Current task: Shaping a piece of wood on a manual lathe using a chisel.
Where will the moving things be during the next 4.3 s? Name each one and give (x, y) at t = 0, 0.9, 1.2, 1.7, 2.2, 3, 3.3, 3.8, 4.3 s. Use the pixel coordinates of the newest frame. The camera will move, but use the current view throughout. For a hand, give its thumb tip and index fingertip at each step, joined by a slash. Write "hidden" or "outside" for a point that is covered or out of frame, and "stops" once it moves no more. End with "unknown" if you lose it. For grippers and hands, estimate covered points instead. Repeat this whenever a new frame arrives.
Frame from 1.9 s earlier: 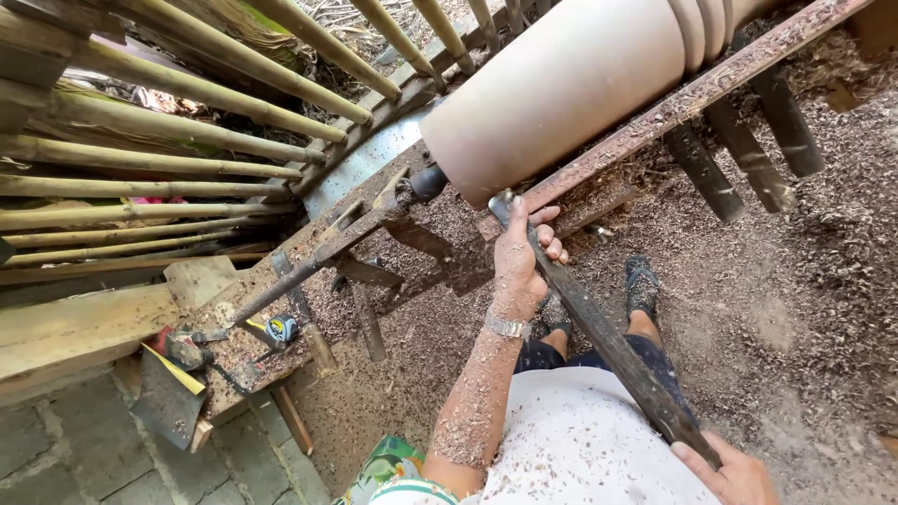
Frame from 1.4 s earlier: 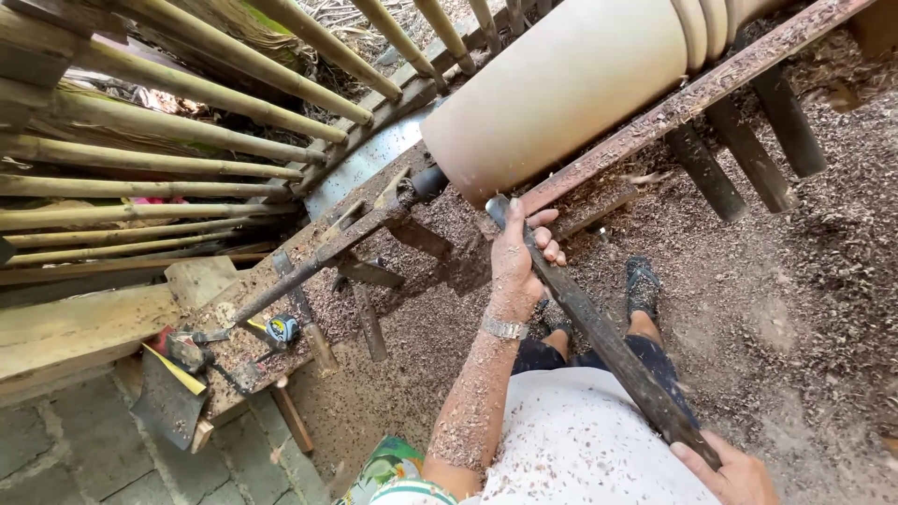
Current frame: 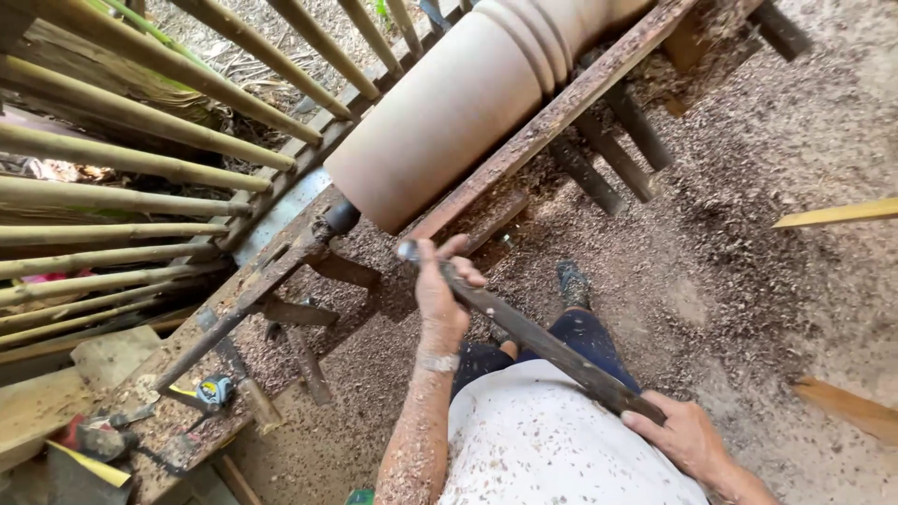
long dark-handled gouge: (530, 334) (550, 194) (569, 186) (594, 204) stops
wide flat chisel with wooden handle: (239, 368) (239, 368) (239, 368) (254, 382) (390, 365) (596, 236) (601, 243) (600, 250) (599, 250)
left hand: (429, 244)/(472, 241) (456, 484)/(457, 499) (331, 447)/(336, 446) (261, 399)/(247, 404) (382, 366)/(394, 358) (544, 182)/(554, 179) (545, 177)/(557, 175) (531, 177)/(544, 171) (530, 176)/(543, 171)
right hand: (628, 416)/(637, 415) (528, 260)/(532, 224) (515, 250)/(518, 224) (483, 337)/(485, 306) (457, 369)/(449, 346) (629, 287)/(609, 234) (628, 277)/(610, 221) (620, 277)/(601, 221) (620, 279)/(602, 223)

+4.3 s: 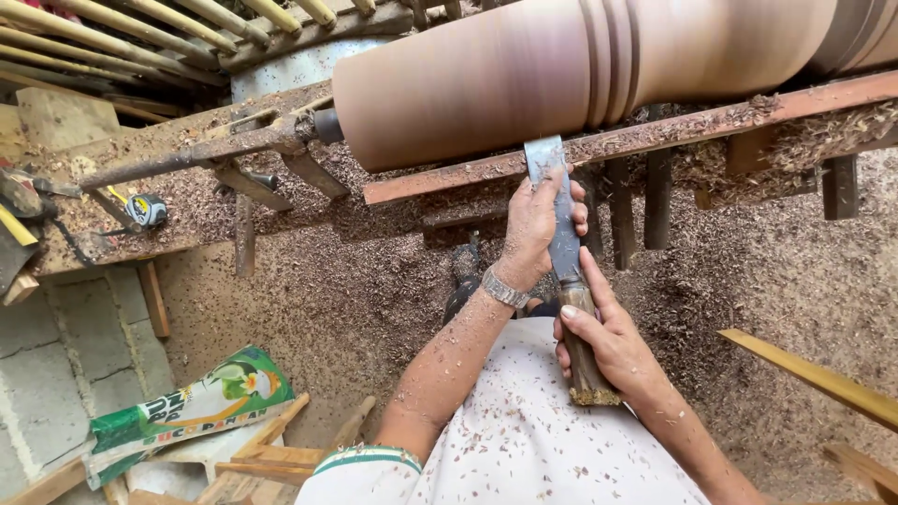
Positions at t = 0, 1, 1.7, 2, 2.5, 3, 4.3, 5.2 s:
wide flat chisel with wooden handle: (568, 269) (564, 271) (557, 277) (557, 277) (554, 277) (552, 273) (528, 277) (575, 269)
left hand: (555, 168)/(569, 171) (550, 170)/(564, 186) (547, 176)/(559, 188) (548, 176)/(563, 194) (546, 177)/(557, 186) (543, 176)/(554, 186) (475, 171)/(510, 183) (566, 171)/(576, 171)
right hand: (568, 312)/(587, 252) (560, 311)/(580, 251) (557, 316)/(576, 256) (554, 315)/(574, 256) (551, 316)/(571, 256) (547, 316)/(569, 257) (536, 333)/(548, 261) (577, 308)/(591, 253)

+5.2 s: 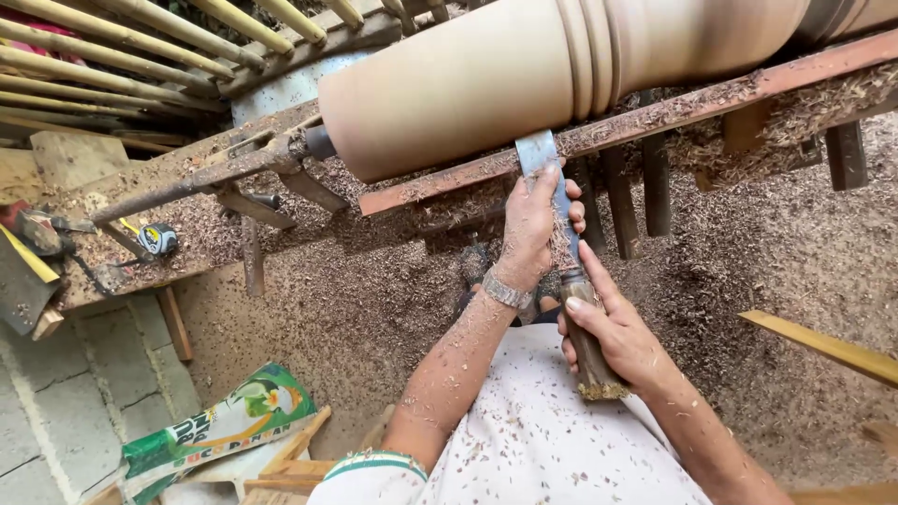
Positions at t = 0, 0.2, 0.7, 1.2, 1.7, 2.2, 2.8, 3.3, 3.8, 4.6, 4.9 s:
wide flat chisel with wooden handle: (568, 264) (568, 263) (563, 266) (560, 267) (554, 270) (550, 270) (510, 269) (523, 270) (520, 268) (516, 271) (513, 270)
left hand: (550, 166)/(561, 164) (551, 167)/(557, 168) (544, 169)/(550, 176) (543, 172)/(545, 177) (537, 174)/(540, 180) (534, 176)/(536, 183) (477, 211)/(494, 202) (505, 173)/(521, 168) (502, 173)/(519, 169) (498, 176)/(515, 171) (495, 175)/(512, 170)
right hand: (573, 303)/(584, 246) (573, 305)/(583, 248) (567, 305)/(578, 247) (562, 306)/(574, 248) (555, 307)/(570, 248) (549, 308)/(564, 250) (535, 329)/(536, 264) (523, 308)/(537, 252) (520, 307)/(534, 252) stops

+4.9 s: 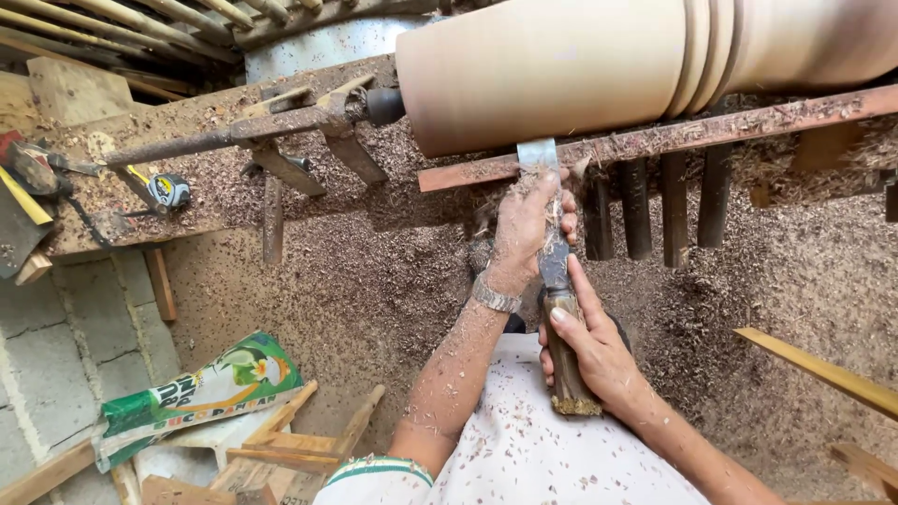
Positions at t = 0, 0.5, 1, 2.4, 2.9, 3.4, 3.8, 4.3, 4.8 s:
wide flat chisel with wooden handle: (556, 276) (552, 277) (556, 277) (575, 275) (583, 276) (578, 277) (573, 276) (564, 277) (560, 279)
left hand: (552, 175)/(566, 173) (547, 174)/(561, 175) (553, 174)/(568, 174) (575, 172)/(592, 173) (580, 176)/(595, 171) (576, 175)/(590, 171) (571, 175)/(584, 171) (563, 175)/(577, 175) (560, 178)/(575, 178)
right hand: (557, 316)/(573, 259) (552, 314)/(568, 260) (556, 314)/(574, 258) (579, 310)/(594, 258) (587, 311)/(601, 256) (581, 313)/(595, 259) (574, 316)/(587, 263) (566, 315)/(582, 260) (560, 316)/(577, 260)

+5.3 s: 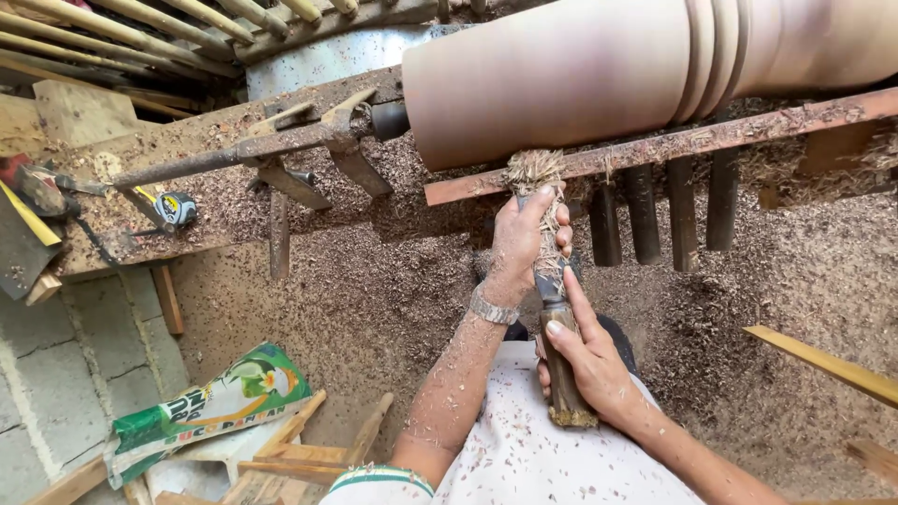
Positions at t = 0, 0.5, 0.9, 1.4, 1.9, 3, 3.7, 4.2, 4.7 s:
wide flat chisel with wooden handle: (551, 288) (545, 280) (623, 282) (624, 284) (613, 282) (602, 283) (594, 285) (576, 300) (541, 304)
left hand: (548, 187)/(558, 191) (516, 202)/(539, 194) (620, 174)/(635, 175) (616, 173)/(632, 175) (608, 174)/(623, 175) (603, 178)/(613, 178) (591, 179)/(606, 179) (562, 209)/(575, 211) (443, 226)/(489, 251)
right hand: (552, 328)/(568, 271) (564, 340)/(574, 271) (628, 325)/(640, 266) (629, 323)/(640, 266) (619, 324)/(631, 265) (607, 324)/(620, 267) (599, 324)/(611, 267) (585, 352)/(596, 290) (574, 372)/(579, 304)

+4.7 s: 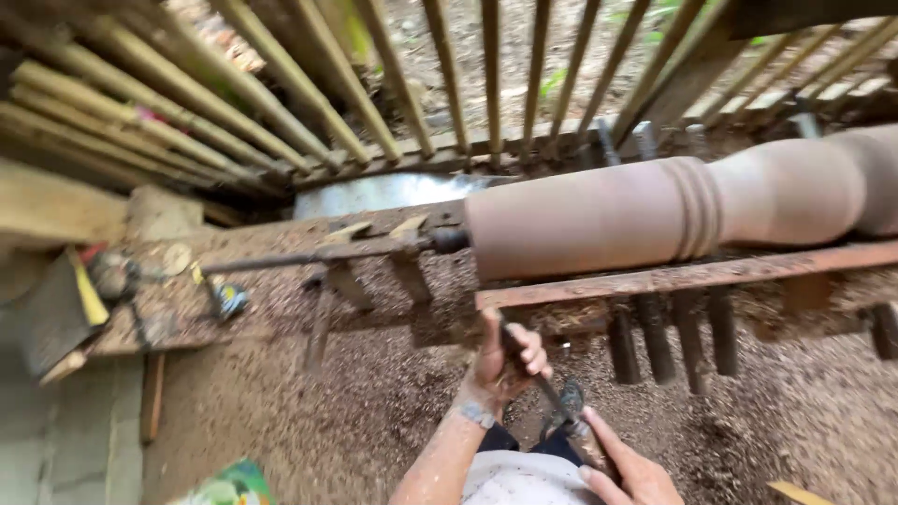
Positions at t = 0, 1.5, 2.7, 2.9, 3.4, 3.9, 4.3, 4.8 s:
wide flat chisel with wooden handle: (554, 400) (554, 396) (547, 394) (546, 391) (542, 393) (536, 400) (533, 401) (529, 399)
left hand: (479, 320)/(516, 342) (547, 308)/(561, 312) (543, 301)/(560, 308) (545, 301)/(562, 309) (540, 305)/(553, 312) (537, 306)/(551, 314) (534, 308)/(547, 313) (528, 306)/(542, 312)
right hand: (583, 479)/(586, 410) (564, 446)/(570, 398) (551, 441)/(559, 394) (550, 442)/(559, 395) (547, 440)/(556, 396) (539, 452)/(549, 397) (536, 447)/(546, 398) (532, 443)/(542, 395)

